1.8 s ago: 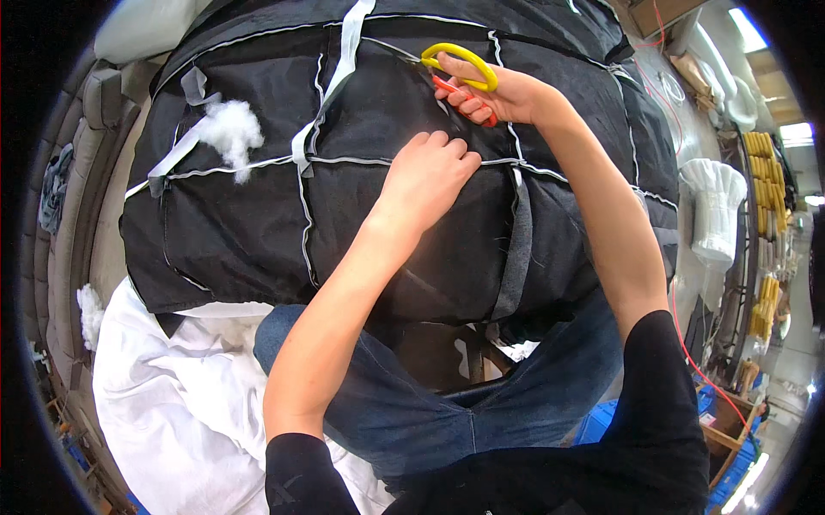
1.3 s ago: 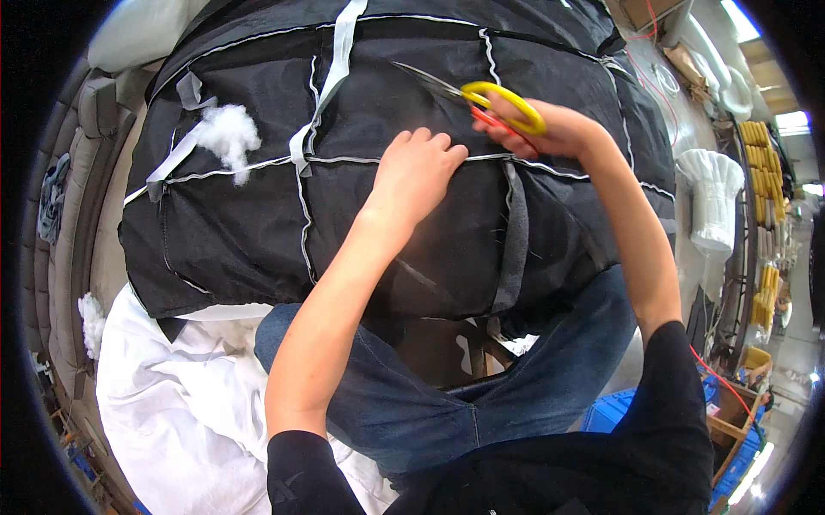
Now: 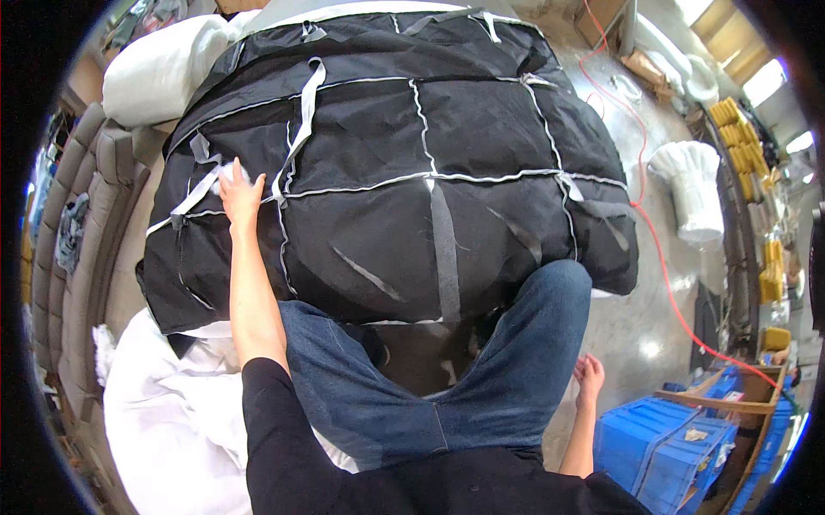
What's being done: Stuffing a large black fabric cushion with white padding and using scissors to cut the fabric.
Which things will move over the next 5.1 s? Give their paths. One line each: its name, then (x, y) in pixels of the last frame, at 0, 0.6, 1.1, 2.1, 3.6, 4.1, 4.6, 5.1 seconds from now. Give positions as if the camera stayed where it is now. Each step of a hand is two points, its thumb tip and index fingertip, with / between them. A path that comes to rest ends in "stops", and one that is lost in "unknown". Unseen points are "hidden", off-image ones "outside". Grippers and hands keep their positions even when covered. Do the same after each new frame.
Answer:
small tuft of white padding: (229, 178) (246, 133) (301, 144) hidden hidden hidden hidden hidden
left hand: (260, 176)/(235, 160) (251, 140)/(241, 125) (313, 154)/(313, 131) (385, 140)/(395, 126) (271, 472)/(260, 473) (292, 445)/(279, 442) (323, 416)/(309, 413) (302, 443)/(297, 444)
right hand: (588, 361)/(586, 356) (406, 161)/(426, 132) (404, 142)/(410, 116) (409, 229)/(411, 225) (425, 194)/(436, 182) (448, 190)/(448, 170) (458, 202)/(454, 174) (453, 207)/(448, 179)

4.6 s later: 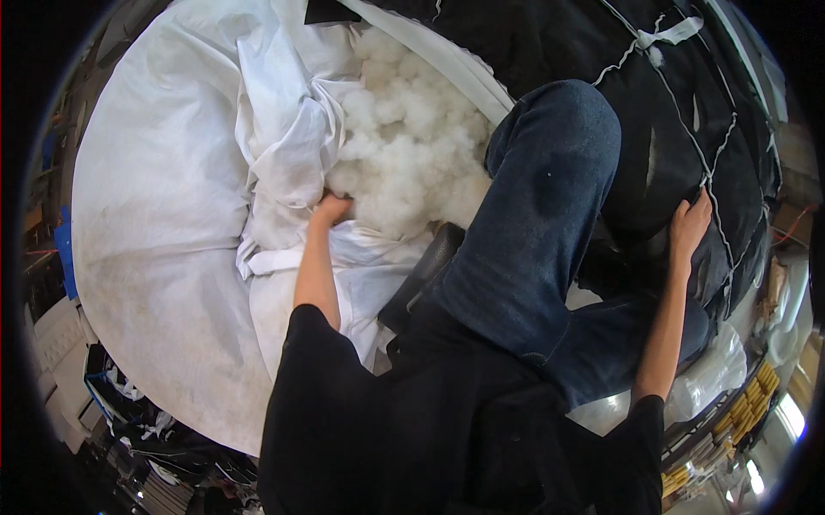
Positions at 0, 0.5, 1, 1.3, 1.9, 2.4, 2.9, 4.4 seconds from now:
large clump of white padding: hidden hidden hidden hidden hidden (252, 191) (87, 187) (770, 218)
left hand: (352, 200)/(336, 186) (299, 209)/(291, 206) (312, 235)/(314, 235) (347, 220)/(358, 226) (359, 287)/(371, 285) (270, 279)/(289, 270) (125, 170)/(161, 158) (756, 227)/(788, 211)
right hand: (688, 199)/(702, 185) (681, 197)/(695, 181) (686, 202)/(700, 186) (682, 196)/(696, 182) (678, 197)/(695, 183) (674, 193)/(692, 181) (672, 191)/(680, 175) (766, 252)/(767, 251)

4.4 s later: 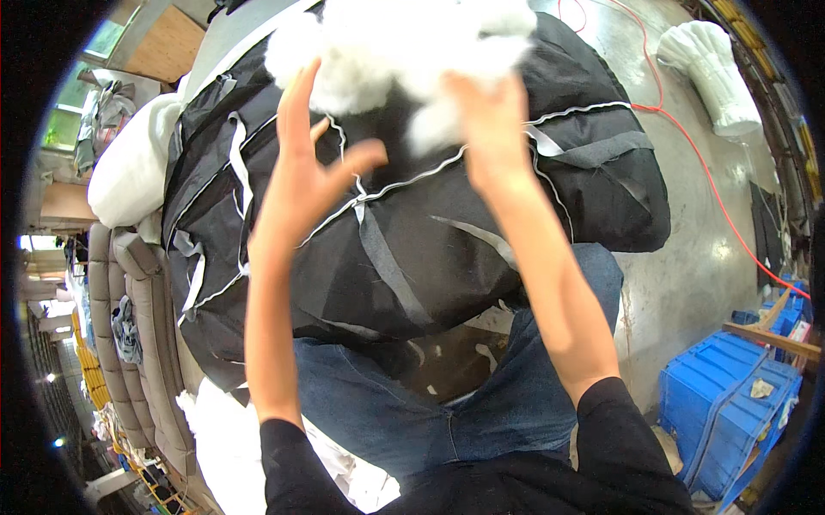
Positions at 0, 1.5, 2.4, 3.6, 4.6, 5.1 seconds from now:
large clump of white padding: (400, 45) (396, 88) stops
left hand: (371, 148)/(318, 66) (306, 182)/(306, 164) (248, 267)/(248, 247) (297, 192)/(304, 171) (300, 170)/(303, 147) (295, 166)/(298, 151)
right hand: (440, 77)/(450, 57) (357, 185)/(366, 157) (372, 194)/(373, 162) (379, 204)/(378, 163) (366, 210)/(371, 171) (371, 199)/(372, 166)

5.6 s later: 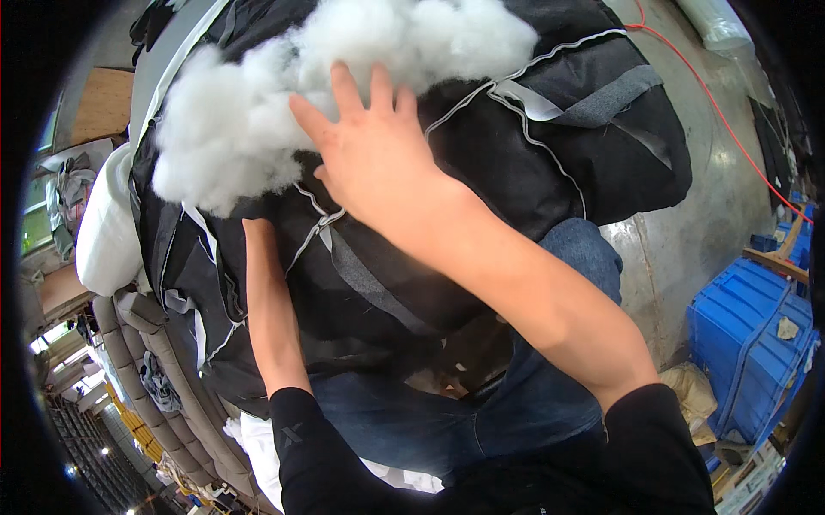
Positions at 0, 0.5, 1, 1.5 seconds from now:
large clump of white padding: (329, 84) (297, 200) (343, 222) (216, 311)
handful of white padding: hidden hidden (339, 405) (373, 52)
left hand: (279, 166)/(275, 150) (318, 283)/(265, 245) (373, 276)/(362, 256) (209, 314)/(205, 308)
right hand: (331, 148)/(311, 101) (347, 262)/(332, 257) (335, 378)/(304, 379) (386, 107)/(393, 57)

